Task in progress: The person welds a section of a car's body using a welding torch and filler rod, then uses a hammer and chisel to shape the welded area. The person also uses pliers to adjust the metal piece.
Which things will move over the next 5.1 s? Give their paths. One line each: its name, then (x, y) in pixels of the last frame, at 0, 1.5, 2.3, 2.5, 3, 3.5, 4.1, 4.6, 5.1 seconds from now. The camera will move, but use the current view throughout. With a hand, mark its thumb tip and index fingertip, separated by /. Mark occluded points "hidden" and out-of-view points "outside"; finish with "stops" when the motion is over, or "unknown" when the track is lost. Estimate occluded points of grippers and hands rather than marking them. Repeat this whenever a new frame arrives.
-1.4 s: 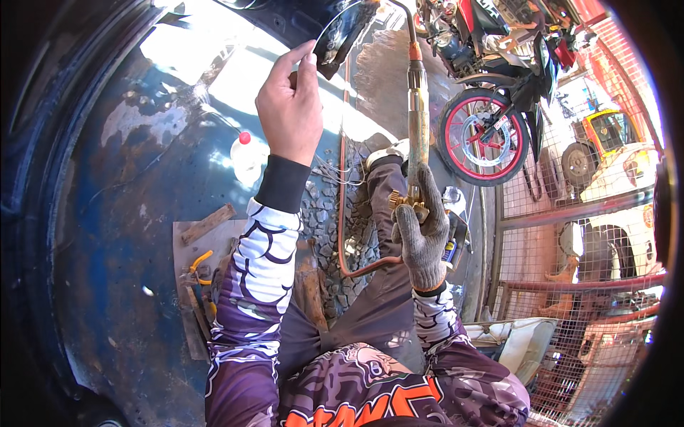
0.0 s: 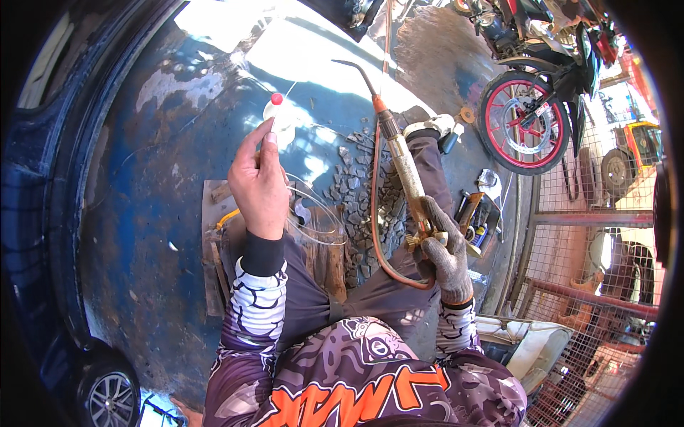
brass gas welding torch: (400, 153) (400, 154) (442, 113) (448, 86) (432, 74) (431, 73) (427, 72) stops
thin coiled filler wire: (274, 120) (276, 120) outside outside outside outside stops
left hand: (272, 137)/(274, 123) (272, 138)/(276, 123) (327, 20)/outside (333, 12)/outside (335, 17)/(336, 6) (339, 16)/(339, 5) stops
right hand: (424, 245)/(425, 205) (424, 245)/(426, 207) (431, 220)/(447, 180) (420, 192)/(442, 157) (406, 178)/(430, 140) (405, 173)/(428, 134) (403, 170)/(425, 131) (402, 167)/(422, 128) (402, 165)/(420, 126)

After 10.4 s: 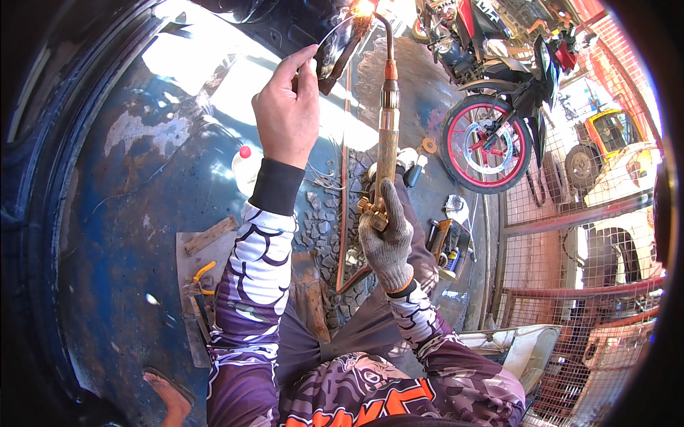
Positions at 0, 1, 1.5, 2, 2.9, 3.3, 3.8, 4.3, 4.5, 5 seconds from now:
brass gas welding torch: (389, 121) (388, 122) (388, 121) (388, 121) (388, 125) (390, 120) (390, 120) (388, 121) (388, 121) (367, 195)
thin coiled filler wire: (318, 46) (321, 45) (322, 45) (321, 44) (322, 49) (323, 44) (324, 44) (321, 45) (318, 43) (302, 183)
left hand: (310, 65)/(312, 52) (313, 68)/(315, 53) (313, 67)/(316, 52) (312, 64)/(314, 47) (314, 69)/(316, 54) (315, 64)/(316, 50) (315, 65)/(318, 50) (314, 64)/(314, 50) (311, 64)/(311, 47) (302, 226)/(317, 202)
right hand: (369, 218)/(386, 180) (369, 220)/(387, 181) (369, 219)/(387, 180) (369, 219)/(387, 181) (370, 223)/(389, 185) (372, 218)/(391, 179) (372, 219)/(392, 180) (372, 222)/(388, 182) (370, 220)/(387, 182) (401, 283)/(380, 243)

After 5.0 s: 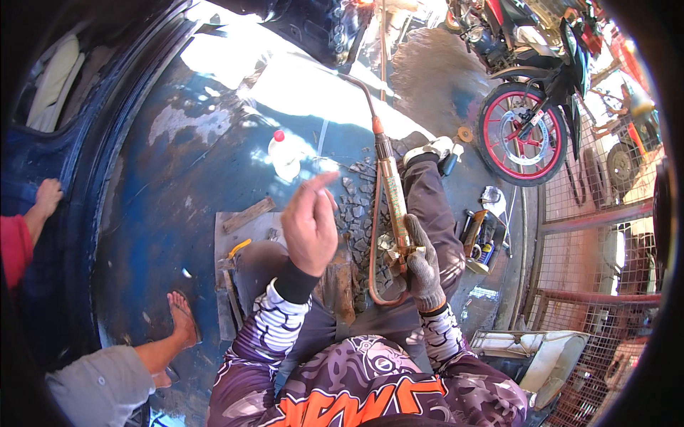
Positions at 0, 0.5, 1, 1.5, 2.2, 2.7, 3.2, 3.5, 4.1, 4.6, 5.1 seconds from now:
brass gas welding torch: (389, 173) (366, 187) (386, 203) (385, 204) (387, 203) (421, 226) (406, 199) (415, 165) (430, 150) (424, 99) (419, 98)
thin coiled filler wire: (320, 155) (351, 235) (362, 251) (363, 252) (325, 222) (294, 216) (253, 153) (269, 102) (316, 74) (315, 77) (321, 74)
left hand: (319, 194)/(333, 173) (377, 271)/(369, 254) (390, 278)/(384, 266) (390, 279)/(384, 268) (336, 254)/(335, 230) (295, 232)/(300, 214) (249, 170)/(257, 149) (266, 121)/(275, 107) (315, 95)/(320, 78) (312, 92)/(315, 81) (319, 89)/(321, 79)
right hand: (417, 259)/(403, 222) (384, 263)/(388, 227) (409, 265)/(400, 237) (408, 267)/(400, 239) (401, 270)/(402, 238) (402, 301)/(396, 281) (410, 304)/(432, 240) (429, 271)/(435, 224) (436, 258)/(443, 213) (407, 204)/(433, 159) (403, 193)/(426, 155)

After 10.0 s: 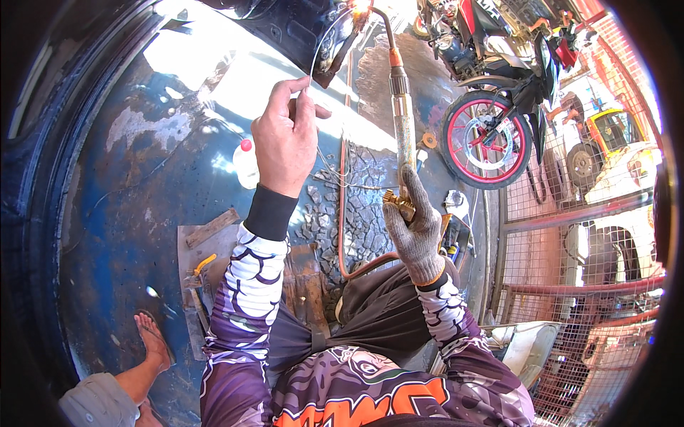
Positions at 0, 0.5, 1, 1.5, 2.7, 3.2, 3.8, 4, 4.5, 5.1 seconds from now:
brass gas welding torch: (403, 109) (403, 109) (402, 109) (402, 111) (399, 110) (402, 111) (407, 124) (409, 114) stops
left hand: (306, 93)/(310, 84) (306, 92)/(310, 84) (304, 94)/(308, 84) (305, 94)/(308, 85) (304, 95)/(307, 86) (305, 98)/(306, 86) (302, 108)/(305, 92) (302, 103)/(305, 88) stops
right hand: (387, 206)/(407, 168) (387, 206)/(408, 168) (388, 206)/(409, 169) (386, 207)/(407, 169) (386, 208)/(405, 169) (387, 215)/(405, 175) (410, 227)/(418, 186) (406, 220)/(417, 178) (400, 213)/(413, 171) (399, 208)/(418, 164)

